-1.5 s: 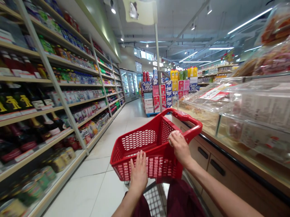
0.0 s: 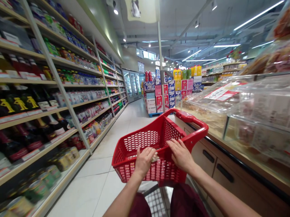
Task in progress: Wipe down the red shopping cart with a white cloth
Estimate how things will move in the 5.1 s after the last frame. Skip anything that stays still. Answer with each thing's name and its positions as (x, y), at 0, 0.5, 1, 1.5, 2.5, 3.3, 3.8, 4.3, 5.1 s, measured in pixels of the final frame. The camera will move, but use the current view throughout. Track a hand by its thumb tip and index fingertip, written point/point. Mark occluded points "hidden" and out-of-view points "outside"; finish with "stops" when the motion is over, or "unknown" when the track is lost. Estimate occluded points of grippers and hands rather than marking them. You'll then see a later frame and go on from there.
white cloth: (154, 157) (133, 161) (134, 160) (121, 164) (126, 161) (132, 159) (159, 152) (159, 146) (179, 138)
left hand: (149, 156)/(154, 152) (129, 163)/(136, 156) (128, 167)/(134, 157) (117, 166)/(121, 159) (121, 166)/(126, 157) (129, 164)/(133, 156) (158, 166)/(157, 151) (161, 153)/(161, 148) (138, 157)/(139, 155)
right hand: (175, 153)/(168, 143) (178, 152)/(172, 143) (178, 150)/(173, 142) (177, 152)/(172, 142) (175, 153)/(171, 142) (176, 152)/(171, 141) (160, 157)/(160, 147) (161, 155)/(163, 140) (182, 142)/(176, 137)

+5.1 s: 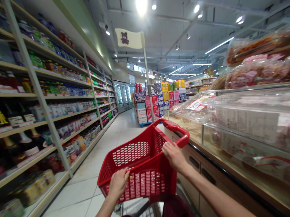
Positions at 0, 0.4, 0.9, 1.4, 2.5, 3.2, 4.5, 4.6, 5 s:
red shopping cart: (142, 167) (143, 168) (141, 169) (140, 167) (142, 162) (146, 163) (145, 157) stops
white cloth: (166, 148) (178, 137) (176, 136) (170, 143) (145, 160) (159, 158) (141, 171) stops
left hand: (128, 173)/(128, 170) (129, 172)/(129, 172) (128, 173)/(129, 174) (128, 171)/(128, 175) (139, 178)/(138, 172) (135, 186)/(134, 179) (137, 183)/(140, 170) (134, 184)/(138, 171) (134, 184)/(139, 173)
right hand: (169, 152)/(164, 147) (181, 143)/(175, 139) (176, 139)/(174, 134) (171, 143)/(167, 139) (149, 162)/(144, 159) (163, 163)/(157, 158) (146, 179)/(141, 173) (152, 176)/(146, 172) (150, 179)/(143, 175)

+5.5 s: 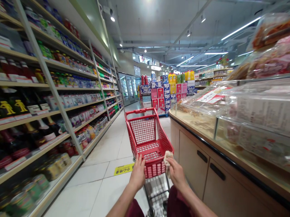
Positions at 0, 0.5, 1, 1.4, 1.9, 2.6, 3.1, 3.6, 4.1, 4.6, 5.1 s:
white cloth: (168, 159) (159, 162) (169, 145) (171, 146) (168, 162) (149, 167) (162, 168) (170, 157) (170, 150) (160, 154) (153, 157)
left hand: (140, 173)/(145, 160) (155, 163)/(153, 164) (148, 167)/(152, 155) (142, 168)/(146, 158) (141, 170)/(146, 160) (140, 170)/(146, 160) (142, 171)/(147, 159) (144, 173)/(149, 159) (145, 174)/(148, 159) (145, 174)/(148, 159) (144, 176)/(148, 159)
right hand: (168, 167)/(161, 163) (166, 159)/(162, 153) (168, 149)/(165, 145) (167, 151)/(162, 149) (171, 169)/(165, 162) (150, 176)/(144, 171) (167, 173)/(160, 166) (175, 165)/(168, 157) (168, 158)/(163, 152) (162, 160)/(158, 154) (159, 163)/(153, 157)

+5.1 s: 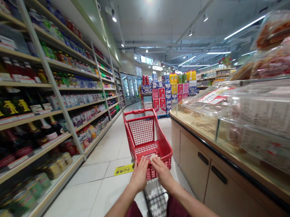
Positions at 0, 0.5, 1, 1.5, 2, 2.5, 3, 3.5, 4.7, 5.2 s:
red shopping cart: (147, 148) (147, 148) (148, 147) (149, 148) (150, 148) (149, 149) (142, 154) (137, 158) (139, 157) (140, 158)
white cloth: (153, 159) (155, 160) (167, 155) (163, 156) (165, 159) (181, 149) (172, 151) (148, 153) (176, 153) (174, 152)
left hand: (143, 178)/(148, 161) (139, 175)/(144, 160) (138, 173)/(144, 160) (138, 173)/(144, 160) (144, 163)/(144, 166) (161, 166)/(162, 159) (144, 163)/(147, 151) (128, 163)/(132, 151) (135, 163)/(135, 149) (127, 163)/(127, 149)
right hand: (159, 165)/(152, 159) (159, 163)/(154, 158) (166, 159)/(161, 154) (165, 161)/(159, 154) (169, 161)/(164, 154) (186, 152)/(180, 146) (175, 158)/(168, 151) (152, 155)/(148, 151) (178, 155)/(173, 149) (177, 153)/(173, 149)

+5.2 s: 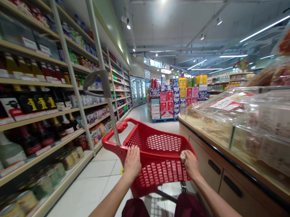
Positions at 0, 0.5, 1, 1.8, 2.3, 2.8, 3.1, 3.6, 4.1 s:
red shopping cart: (150, 158) (151, 158) (154, 159) (160, 157) (161, 157) (160, 159) (160, 159) (159, 158) (159, 155)
white cloth: (184, 156) (175, 156) (178, 155) (148, 147) (145, 143) (134, 147) (135, 149) (143, 160) (150, 168)
left hand: (138, 161)/(138, 148) (139, 162)/(140, 148) (145, 164)/(145, 149) (129, 155)/(132, 143) (129, 156)/(132, 143) (125, 157)/(131, 143) (125, 157)/(130, 143) (130, 159)/(131, 143) (149, 164)/(154, 165)
right hand: (187, 157)/(183, 152) (177, 158)/(172, 152) (182, 157)/(177, 151) (153, 150)/(148, 146) (147, 143)/(141, 138) (136, 149)/(130, 147) (135, 157)/(130, 153) (147, 157)/(141, 156) (147, 175)/(147, 162)

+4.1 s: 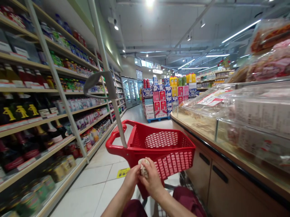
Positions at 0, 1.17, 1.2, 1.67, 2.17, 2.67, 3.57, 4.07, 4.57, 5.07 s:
white cloth: (144, 168) (169, 158) (170, 161) (174, 169) (167, 159) (170, 162) (181, 160) (164, 150) (159, 171) (144, 160)
left hand: (142, 164)/(147, 165) (148, 162)/(153, 149) (149, 162)/(153, 149) (154, 165)/(159, 151) (169, 159)/(173, 160) (168, 161)/(169, 163) (151, 162)/(155, 150) (147, 161)/(148, 148) (140, 164)/(143, 150) (125, 161)/(127, 147)
right hand: (141, 175)/(141, 162) (169, 166)/(163, 162) (169, 167)/(163, 164) (177, 171)/(170, 168) (171, 162)/(168, 156) (177, 163)/(171, 155) (186, 165)/(179, 156) (169, 160)/(163, 155) (160, 169)/(153, 165) (148, 166)/(140, 163)

